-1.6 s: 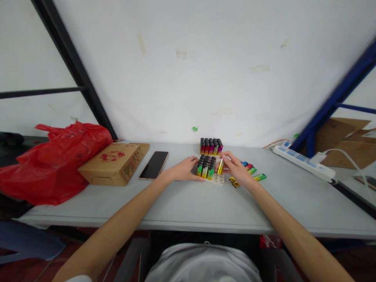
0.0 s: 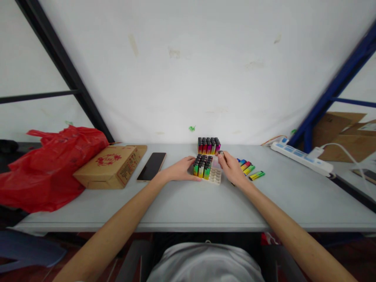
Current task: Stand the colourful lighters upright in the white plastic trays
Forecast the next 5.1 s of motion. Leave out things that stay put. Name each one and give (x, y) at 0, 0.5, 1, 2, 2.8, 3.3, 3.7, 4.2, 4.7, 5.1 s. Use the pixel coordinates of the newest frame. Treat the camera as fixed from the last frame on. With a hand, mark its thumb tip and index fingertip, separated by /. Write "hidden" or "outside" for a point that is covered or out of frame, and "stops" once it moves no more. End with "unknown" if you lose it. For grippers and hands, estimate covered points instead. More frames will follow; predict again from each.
silver and gold lighter: (221, 155) (218, 163) (215, 164) stops
blue and gold lighter: hidden (235, 162) (235, 162) (239, 160) (232, 155) (227, 157) (225, 161) (225, 162) (224, 159) (224, 155)
right hand: (218, 155)/(220, 162) (218, 157)/(218, 159) (215, 159)/(214, 158) (233, 159)/(230, 158) (226, 155)/(227, 152) (225, 152)/(224, 156) (217, 158)/(224, 167) (218, 160)/(225, 169) (218, 157)/(219, 160) (221, 156)/(220, 157)

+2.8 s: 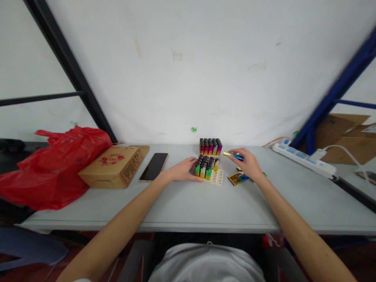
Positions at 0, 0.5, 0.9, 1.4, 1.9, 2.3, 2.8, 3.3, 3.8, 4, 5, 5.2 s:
blue and gold lighter: (234, 156) (229, 158) (226, 161) (227, 162) (226, 160) (226, 156) (219, 166) stops
blue and gold lighter: (246, 165) (246, 165) (246, 165) (246, 165) (246, 165) (246, 165) (246, 165) (246, 165) (246, 165) (246, 165) (239, 159) (234, 156)
right hand: (228, 156)/(229, 153) (227, 152)/(226, 157) (219, 159)/(226, 168) (220, 161)/(227, 170) (220, 158)/(221, 161) (223, 157)/(222, 157) (218, 163)/(220, 165) (216, 167)/(220, 169) (215, 167)/(221, 171) (217, 166)/(223, 171) (230, 160)/(234, 153) (229, 159)/(229, 153)

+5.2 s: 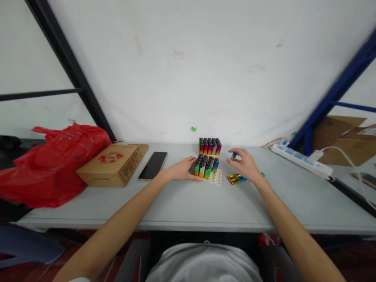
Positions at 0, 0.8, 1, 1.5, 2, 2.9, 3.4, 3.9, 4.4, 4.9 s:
blue and gold lighter: (234, 156) (229, 157) (229, 157) (228, 162) (228, 161) (220, 168) (217, 168) stops
right hand: (228, 159)/(228, 153) (225, 156)/(222, 157) (225, 155)/(224, 161) (219, 159)/(228, 169) (220, 158)/(227, 167) (216, 163)/(218, 163) (214, 169)/(216, 167) (215, 169)/(217, 169) (216, 167)/(218, 167) (213, 168)/(222, 173)

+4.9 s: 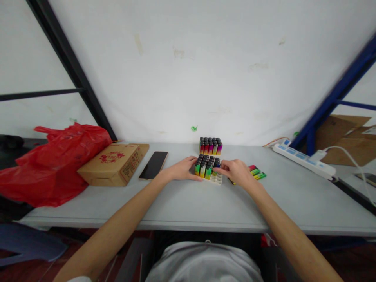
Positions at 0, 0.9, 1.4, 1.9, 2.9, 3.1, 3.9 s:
green and gold lighter: (260, 175) (260, 175) (260, 175) (256, 176) (248, 152) (243, 154) (229, 162)
right hand: (213, 168)/(222, 173) (251, 152)/(252, 160) (250, 163)/(259, 166) (251, 175)/(260, 171) (248, 150)/(252, 141) (240, 148)/(240, 148) (221, 161)/(230, 170)

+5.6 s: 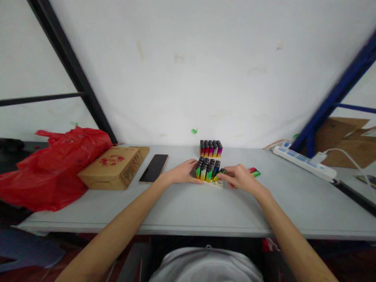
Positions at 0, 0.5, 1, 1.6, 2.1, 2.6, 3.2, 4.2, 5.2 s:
green and gold lighter: (256, 174) (256, 174) (256, 174) (256, 174) (253, 172) (248, 170) (251, 168) (252, 163) (236, 158)
red and gold lighter: (253, 170) (253, 170) (253, 170) (253, 170) (250, 171) (244, 169) stops
right hand: (217, 175)/(226, 183) (211, 174)/(222, 180) (211, 179)/(221, 184) (247, 161)/(246, 165) (255, 175)/(248, 171) (252, 177)/(246, 172) (251, 174)/(247, 171) (250, 165)/(250, 164) (227, 154)/(231, 164)

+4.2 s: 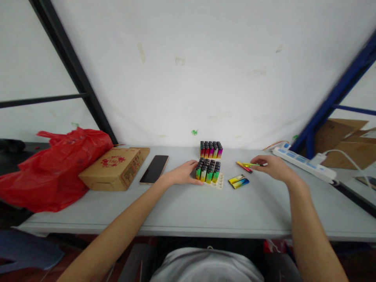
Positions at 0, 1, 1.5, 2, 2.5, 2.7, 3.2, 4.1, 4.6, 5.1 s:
green and gold lighter: (253, 164) (236, 159) (231, 164) (229, 161) (219, 171) (218, 173) (215, 178) stops
red and gold lighter: (244, 168) (244, 168) (244, 168) (244, 168) (244, 168) (244, 168) (244, 168) (244, 168) (243, 167) (247, 158)
right hand: (250, 166)/(250, 165) (227, 155)/(231, 165) (224, 162)/(232, 172) (222, 159)/(222, 162) (217, 170)/(216, 170) (217, 172)/(216, 170) (217, 178)/(218, 178) (249, 166)/(250, 166) (247, 169)/(249, 171) (246, 153)/(245, 152)

